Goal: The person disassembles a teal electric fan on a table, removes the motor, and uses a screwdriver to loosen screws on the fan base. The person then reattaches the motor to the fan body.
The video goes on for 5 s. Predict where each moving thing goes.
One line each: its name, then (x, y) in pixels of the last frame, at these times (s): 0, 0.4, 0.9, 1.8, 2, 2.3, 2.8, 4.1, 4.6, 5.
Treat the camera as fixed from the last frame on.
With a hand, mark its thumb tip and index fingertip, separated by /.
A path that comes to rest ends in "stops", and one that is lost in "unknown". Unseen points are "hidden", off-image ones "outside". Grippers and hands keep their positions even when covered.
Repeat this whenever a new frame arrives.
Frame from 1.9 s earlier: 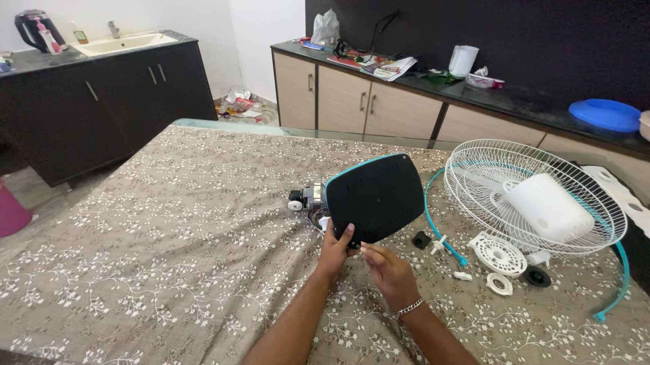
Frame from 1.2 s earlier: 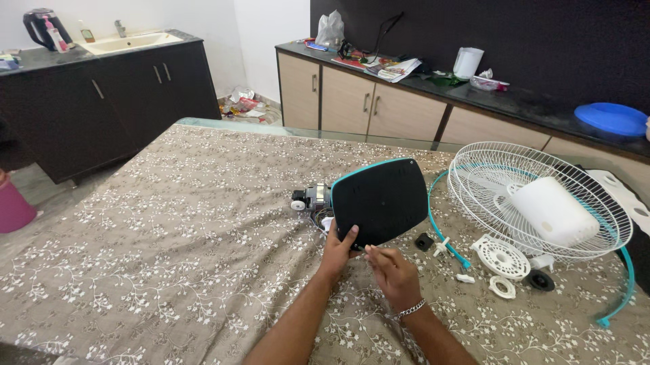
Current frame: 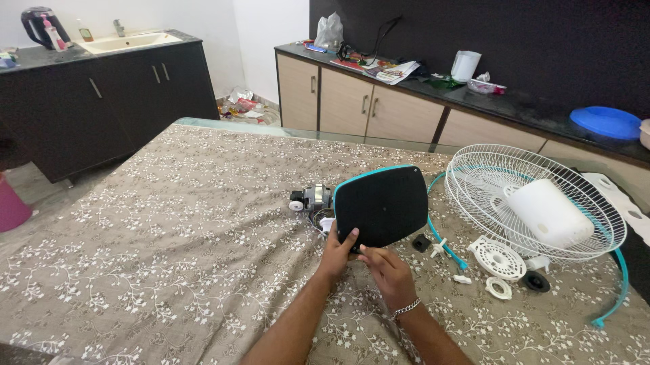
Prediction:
teal fan base with black underside: (381, 207) (383, 214) (378, 209) (380, 217) (380, 220) (382, 216) (385, 222) (387, 222) (382, 219) (380, 216)
right hand: (364, 262)/(364, 247) (364, 274)/(353, 262) (366, 268)/(364, 258) (369, 274)/(371, 270) (362, 270)/(361, 275) (366, 268)/(356, 273) (359, 266)/(353, 273) (355, 259)/(347, 266) (355, 264)/(362, 269) (360, 260)/(364, 261)

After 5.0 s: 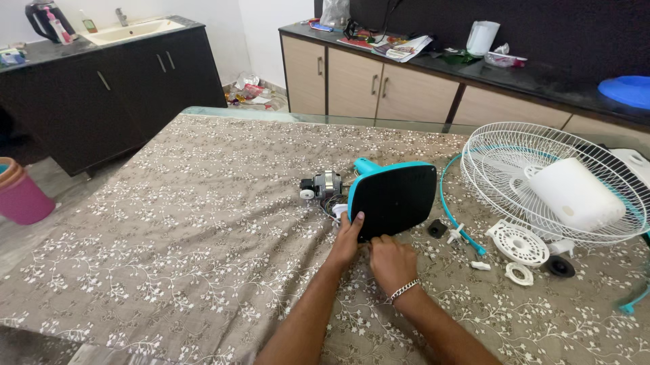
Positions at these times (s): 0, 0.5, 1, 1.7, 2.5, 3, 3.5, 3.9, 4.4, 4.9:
teal fan base with black underside: (393, 201) (392, 200) (392, 200) (365, 178) (369, 178) (376, 179) stops
green-handled screwdriver: hidden hidden hidden (380, 244) (389, 222) (391, 229) (390, 230) (375, 236) (367, 236) (367, 236)
left hand: (360, 212)/(357, 215) (359, 214)/(357, 214) (358, 216)/(358, 216) (326, 205)/(339, 197) (333, 206)/(347, 199) (354, 210)/(349, 198) stops
right hand: (373, 245)/(377, 247) (372, 243)/(375, 246) (375, 247)/(374, 248) (375, 244)/(368, 239) (379, 227)/(376, 222) (377, 229)/(377, 226) (377, 229)/(375, 228) (364, 237)/(368, 221) (361, 238)/(367, 226) (366, 243)/(364, 234)

